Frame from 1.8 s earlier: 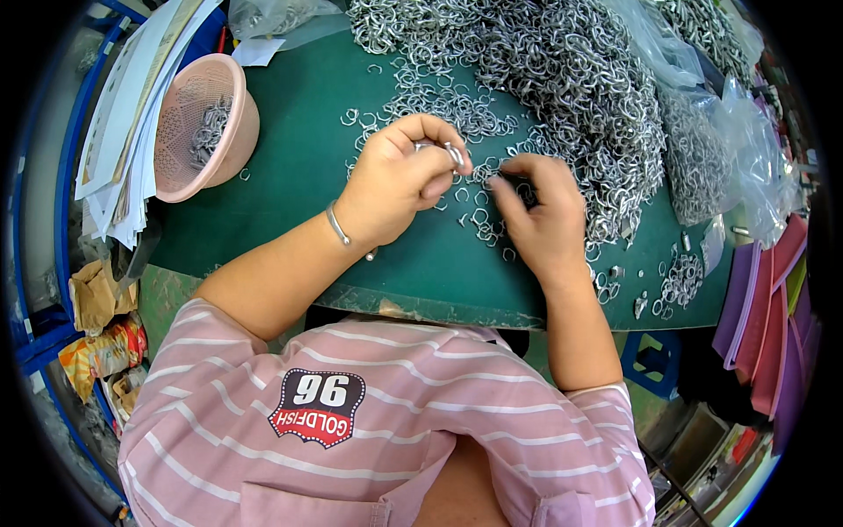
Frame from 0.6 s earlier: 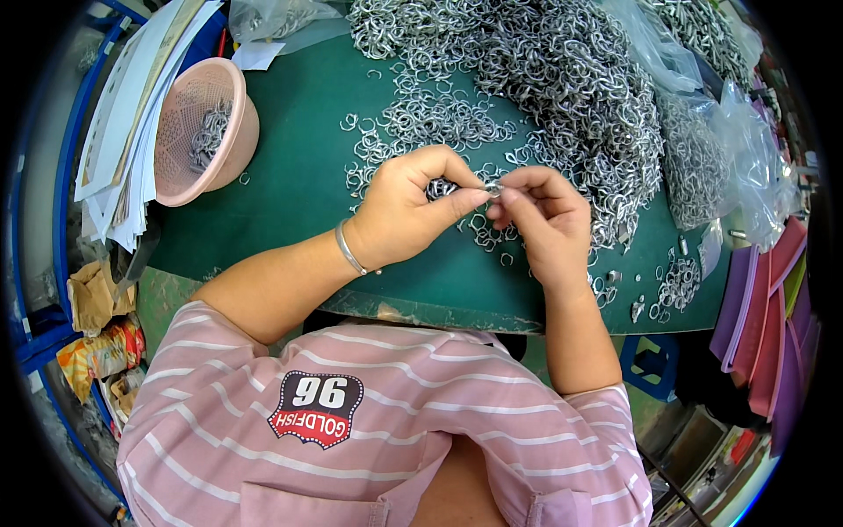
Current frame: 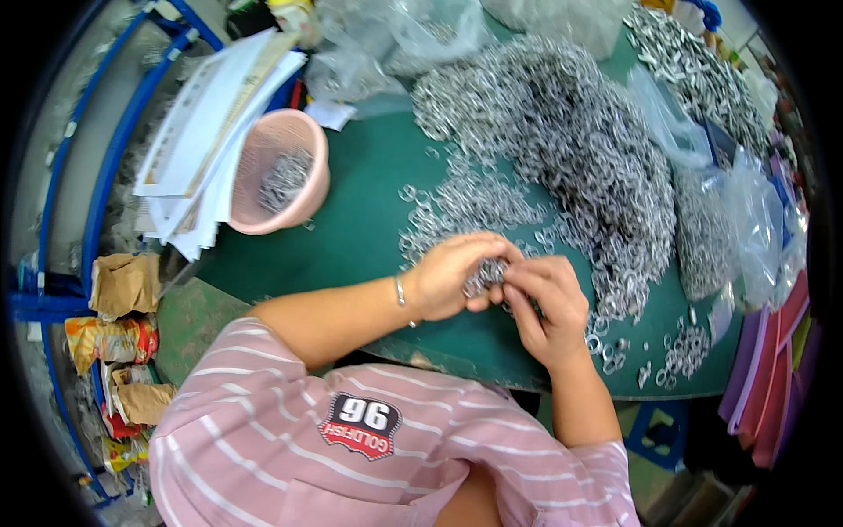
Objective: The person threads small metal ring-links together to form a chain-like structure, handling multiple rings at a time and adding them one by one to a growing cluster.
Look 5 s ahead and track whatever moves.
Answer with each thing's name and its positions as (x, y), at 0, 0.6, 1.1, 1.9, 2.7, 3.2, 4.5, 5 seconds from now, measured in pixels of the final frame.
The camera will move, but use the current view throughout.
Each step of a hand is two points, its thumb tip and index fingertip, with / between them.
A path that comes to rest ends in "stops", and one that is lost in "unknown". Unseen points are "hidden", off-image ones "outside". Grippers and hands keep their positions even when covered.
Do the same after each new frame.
bunch of metal rings: (485, 277) (428, 26) hidden hidden hidden hidden hidden hidden
left hand: (499, 237)/(518, 260) outside (523, 287)/(539, 272) (506, 263)/(517, 258) (505, 269)/(508, 259) (510, 276)/(514, 267) (505, 267)/(510, 260) (502, 262)/(513, 252)
right hand: (512, 285)/(514, 274) (547, 271)/(552, 266) (569, 304)/(575, 289) (555, 295)/(551, 282) (540, 293)/(537, 281) (535, 291)/(547, 273) (536, 271)/(538, 261) (527, 275)/(531, 257)

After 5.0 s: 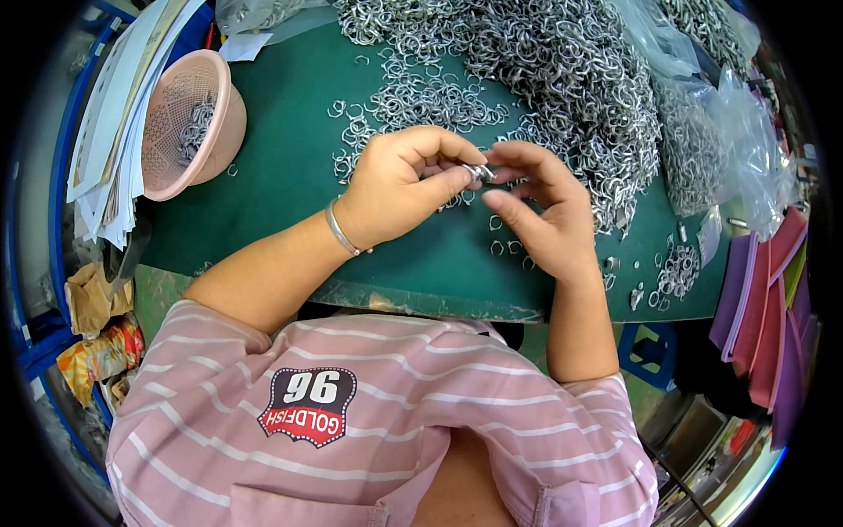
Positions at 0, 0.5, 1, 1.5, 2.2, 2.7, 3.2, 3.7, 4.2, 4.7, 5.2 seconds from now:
bunch of metal rings: (477, 173) (458, 140) (463, 153) (483, 188) (429, 144) (444, 166) (425, 144) (435, 165) (442, 172) (452, 201) (457, 193)
left hand: (461, 174)/(473, 161) (450, 141)/(452, 123) (452, 152)/(458, 138) (471, 185)/(479, 175) (416, 139)/(449, 132) (479, 184)/(478, 163) (462, 145)/(467, 148) (475, 176)/(473, 157) (478, 189)/(477, 176) (482, 227)/(484, 222) (485, 216)/(485, 202)
right hand: (494, 187)/(496, 165) (481, 192)/(478, 176) (498, 182)/(490, 166) (499, 181)/(496, 164) (489, 178)/(490, 161) (504, 175)/(503, 163) (529, 160)/(526, 151) (494, 182)/(495, 167) (521, 272)/(523, 255) (516, 245)/(520, 238) (513, 222)/(510, 210)

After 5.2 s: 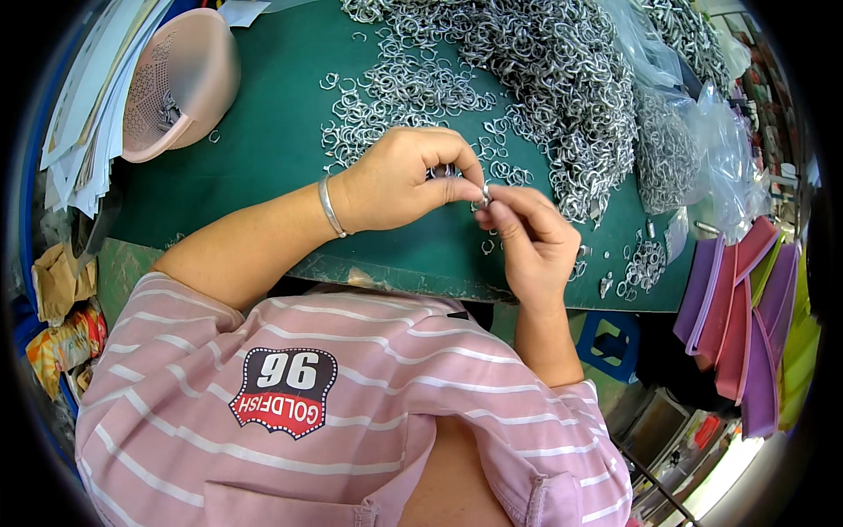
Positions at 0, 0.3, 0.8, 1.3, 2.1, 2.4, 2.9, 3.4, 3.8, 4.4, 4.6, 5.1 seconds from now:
bunch of metal rings: (443, 171) (426, 130) (433, 155) (422, 134) (419, 137) (412, 141) (416, 134) (428, 156) (420, 134) (410, 145) (423, 139) (422, 135)
small metal ring: hidden hidden hidden hidden hidden hidden (481, 168) (479, 163) (472, 142) hidden hidden hidden
left hand: (469, 195)/(470, 182) (460, 139)/(472, 132) (471, 177)/(469, 158) (460, 149)/(457, 140) (462, 153)/(457, 144) (422, 128)/(448, 120) (458, 148)/(455, 137) (467, 173)/(465, 161) (457, 136)/(459, 144) (443, 124)/(440, 119) (466, 150)/(460, 143) (452, 126)/(451, 133)
right hand: (495, 202)/(492, 191) (505, 172)/(509, 154) (495, 176)/(503, 161) (492, 160)/(488, 147) (518, 159)/(520, 146) (514, 164)/(516, 152) (488, 175)/(490, 162) (492, 164)/(491, 150) (483, 164)/(485, 149) (469, 165)/(479, 139) (480, 159)/(491, 134) (479, 185)/(480, 164)

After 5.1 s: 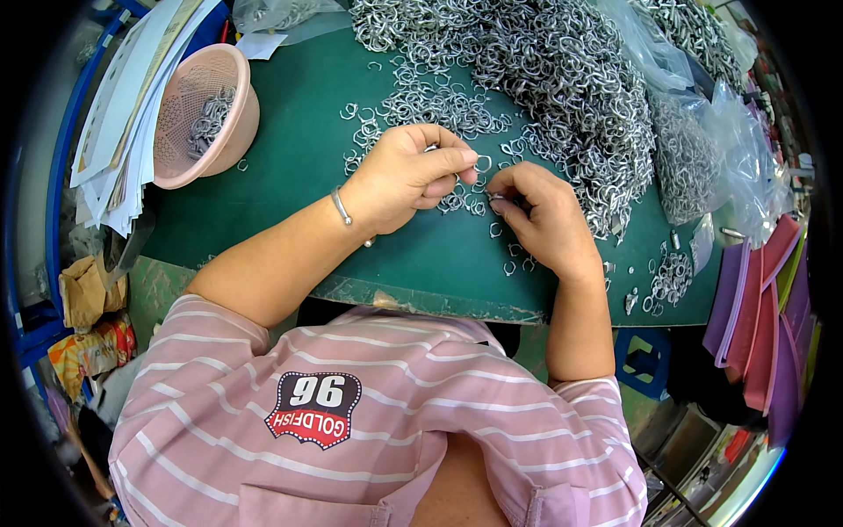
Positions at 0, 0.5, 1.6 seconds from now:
bunch of metal rings: (441, 161) (439, 180) (437, 156)
right hand: (500, 208)/(500, 186) (504, 192)/(504, 175) (506, 183)/(511, 170)

